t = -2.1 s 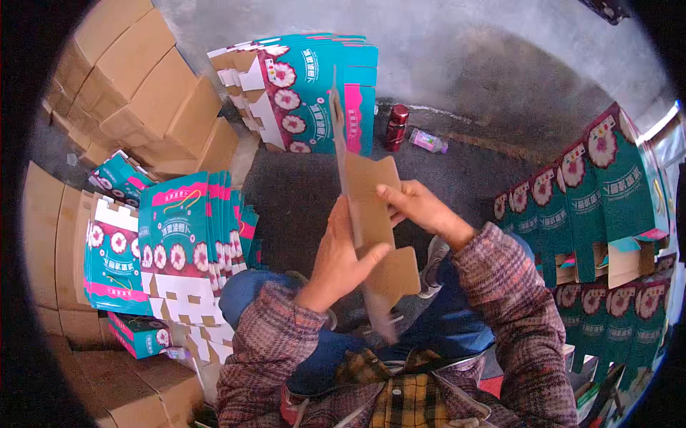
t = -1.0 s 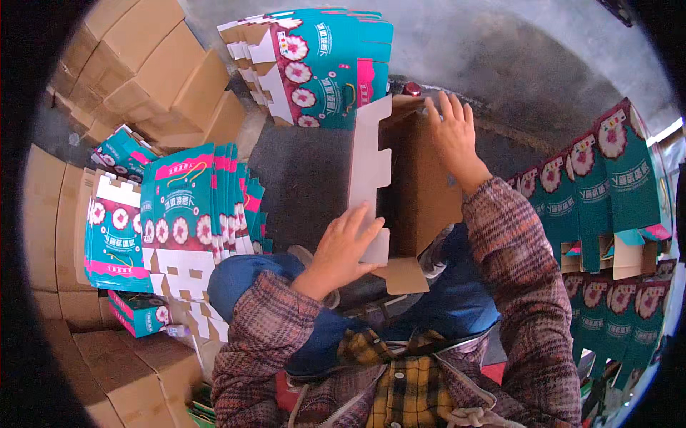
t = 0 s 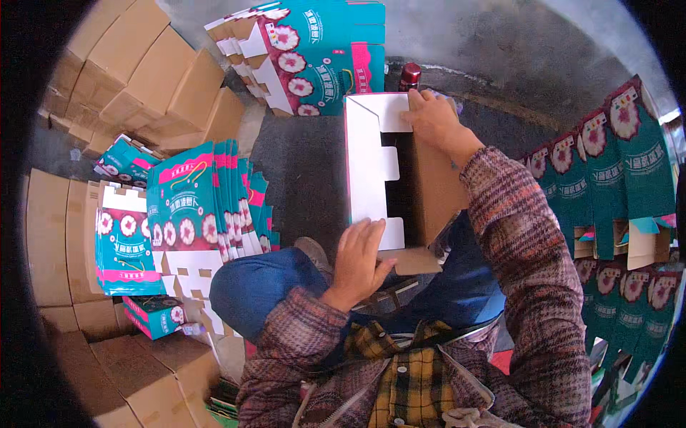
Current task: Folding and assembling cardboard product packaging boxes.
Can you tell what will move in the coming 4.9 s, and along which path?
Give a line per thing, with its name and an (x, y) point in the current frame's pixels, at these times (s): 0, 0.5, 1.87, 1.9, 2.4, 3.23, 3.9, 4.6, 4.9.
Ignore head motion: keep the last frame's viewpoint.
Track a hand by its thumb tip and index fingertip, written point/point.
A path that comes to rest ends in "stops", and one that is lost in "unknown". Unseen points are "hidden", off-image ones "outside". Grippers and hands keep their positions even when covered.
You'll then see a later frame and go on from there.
teal and pink cardboard gift box: (399, 177) (400, 173) (387, 181) (387, 181) (385, 185) (362, 148) (392, 198) stops
left hand: (392, 254)/(381, 220) (417, 240)/(415, 215) (392, 240)/(376, 216) (392, 240)/(376, 216) (305, 216)/(305, 204) (282, 213)/(293, 196) (318, 215)/(321, 207) (328, 218)/(329, 216) (322, 219)/(324, 213)
right hand: (413, 119)/(411, 117) (417, 120)/(411, 112) (434, 196)/(420, 173) (435, 196)/(419, 173) (435, 123)/(441, 111) (464, 108)/(447, 121) (438, 151)/(441, 154) (438, 141)/(437, 154) (441, 176)/(450, 156)

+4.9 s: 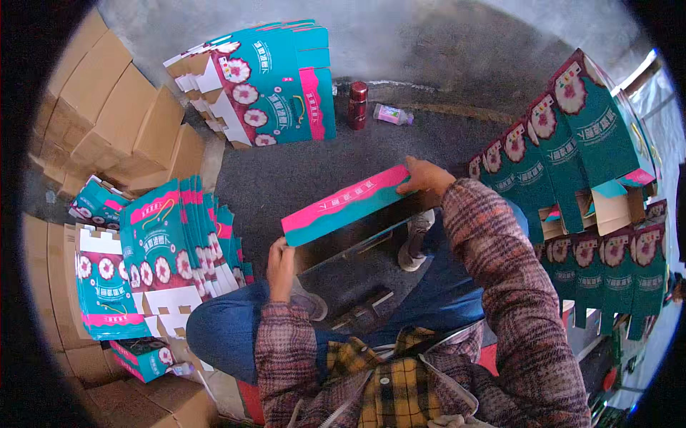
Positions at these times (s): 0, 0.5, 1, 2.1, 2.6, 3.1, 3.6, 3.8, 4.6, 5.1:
teal and pink cardboard gift box: (349, 214) (343, 220) (341, 226) (350, 219) (354, 173) (412, 155) (431, 183) (419, 187) (442, 188) (427, 183)
left hand: (282, 246)/(283, 240) (290, 242)/(284, 230) (309, 255)/(287, 236) (295, 238)/(298, 239) (304, 220)/(287, 206) (354, 203)/(338, 182) (386, 230)/(375, 216) (375, 229)/(363, 217) (389, 220)/(377, 213) (384, 221)/(372, 213)
right hand: (390, 187)/(396, 167) (389, 200)/(391, 169) (383, 187)/(407, 187) (387, 195)/(395, 178) (410, 147)/(420, 120) (457, 182)/(472, 160) (464, 225)/(477, 210) (449, 231)/(458, 219) (482, 195)/(475, 196) (483, 192)/(477, 192)

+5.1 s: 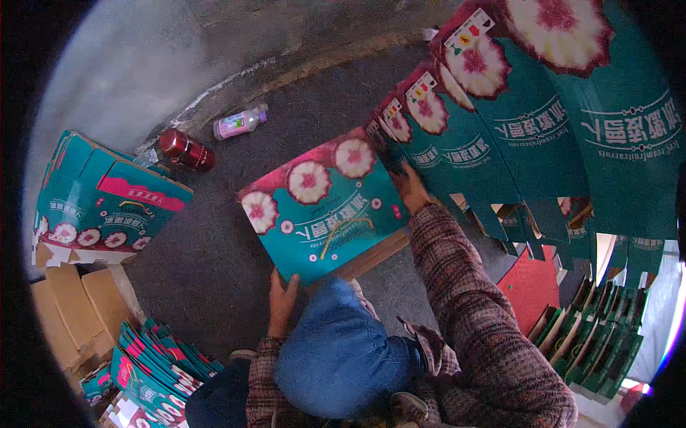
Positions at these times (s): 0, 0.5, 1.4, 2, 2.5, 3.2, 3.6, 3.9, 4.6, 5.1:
teal and pink cardboard gift box: (324, 209) (312, 214) (311, 222) stops
stack of assembled teal gift boxes: (520, 134) (520, 134) (495, 121) (504, 122) (519, 143) (542, 260) (562, 277) (563, 286) (572, 287) (563, 279)
left hand: (299, 272)/(284, 259) (274, 272)/(259, 261) (224, 297)/(209, 285) (208, 339)/(191, 323) (210, 340)/(194, 325) (223, 333)/(205, 315) (224, 318)/(214, 298) (226, 334)/(218, 314) (246, 341)/(234, 318) (242, 343)/(235, 317)
right hand: (411, 161)/(402, 159) (379, 200)/(380, 188) (454, 186)/(450, 185) (442, 193)/(437, 191) (415, 208)/(411, 204) (444, 249)/(436, 243) (497, 224)/(487, 218) (486, 251)/(477, 246) (455, 282)/(443, 276) (453, 277)/(445, 266)

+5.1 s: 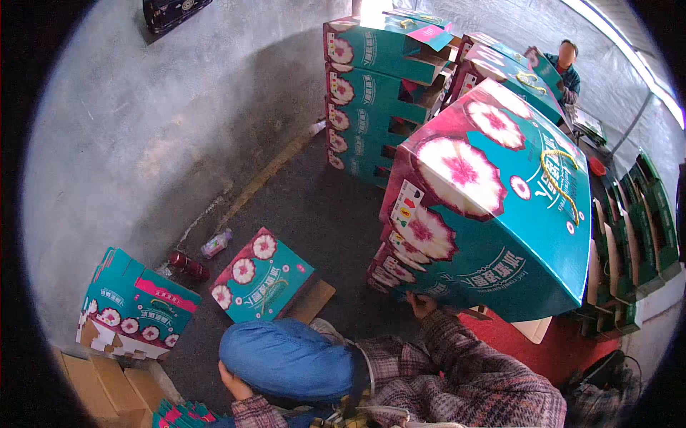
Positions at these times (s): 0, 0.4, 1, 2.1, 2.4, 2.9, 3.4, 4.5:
teal and pink cardboard gift box: (265, 278) (265, 278) (265, 278) (265, 278) (265, 278) (274, 267) (261, 254) (233, 262)
stack of assembled teal gift boxes: (479, 219) (482, 207) (482, 185) (487, 187) (469, 191) stops
left hand: (232, 355)/(231, 346) (232, 356)/(230, 348) (240, 357)/(232, 350) (250, 374)/(241, 364) (255, 377)/(251, 371) (247, 356)/(243, 352) (275, 305)/(259, 297) (232, 402)/(215, 391)
right hand: (424, 290)/(412, 285) (428, 282)/(415, 274) (448, 247)/(439, 248) (423, 252)/(417, 252) (323, 279)/(321, 290) (307, 273)/(303, 283) (312, 250)/(305, 259) (354, 215)/(350, 220)

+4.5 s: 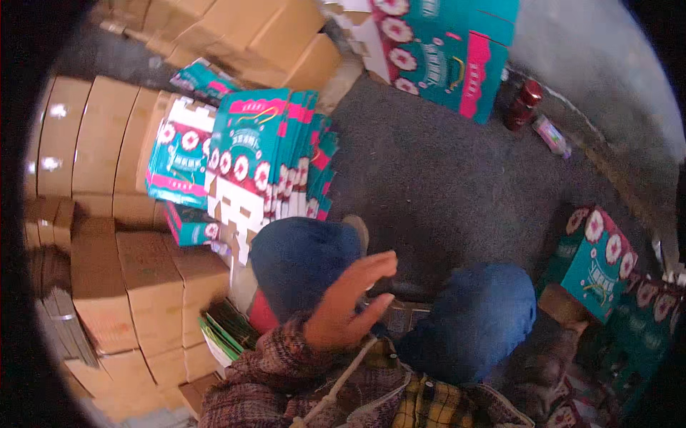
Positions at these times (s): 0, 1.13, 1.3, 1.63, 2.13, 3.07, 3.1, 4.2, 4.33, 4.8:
teal and pink cardboard gift box: (244, 155) (239, 161) (228, 162) (199, 175) (310, 254) (457, 181) (455, 181) (486, 235) (488, 244) (496, 243)
left hand: (381, 293)/(390, 261) (251, 188)/(263, 180) (241, 182)/(249, 175) (226, 208)/(223, 197) (260, 213)/(264, 200) (459, 256)/(414, 168) (454, 244)/(408, 164) (407, 294)/(439, 263) (410, 298)/(444, 270) (420, 309)/(453, 280)
right hand: (583, 304)/(577, 296) (516, 224)/(509, 209) (504, 228)/(497, 212) (499, 240)/(495, 223) (450, 314)/(473, 250) (514, 127)/(511, 142) (515, 127)/(509, 141) (570, 150)/(582, 130) (567, 142)/(580, 112) (567, 128)/(575, 128)

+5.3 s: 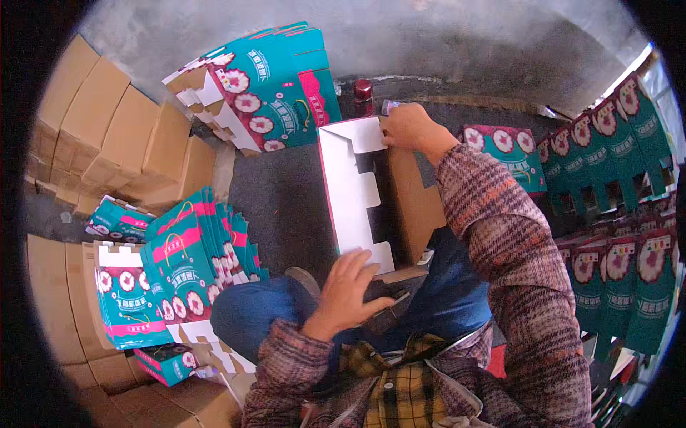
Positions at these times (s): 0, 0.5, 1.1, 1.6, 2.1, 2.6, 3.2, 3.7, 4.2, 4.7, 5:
teal and pink cardboard gift box: (381, 193) (383, 200) (334, 198) (331, 193) (331, 198) (329, 197) (326, 199) (353, 213) (304, 174) (349, 221) (343, 218)
left hand: (382, 286)/(375, 256) (425, 259)/(411, 231) (323, 250)/(308, 233) (334, 241)/(314, 222) (334, 246)/(314, 226) (340, 252)/(325, 227) (335, 259)/(319, 232) (267, 241)/(291, 234) (248, 249)/(254, 228) (285, 247)/(294, 241) (311, 248)/(306, 243)
right hand: (383, 138)/(393, 129) (387, 132)/(397, 128) (369, 131)/(376, 147) (372, 195)/(352, 172) (368, 194)/(357, 173) (358, 196)/(351, 180) (357, 184)/(348, 168) (399, 126)/(394, 143) (397, 105)/(388, 120) (391, 157)/(391, 157) (374, 185)/(388, 180)

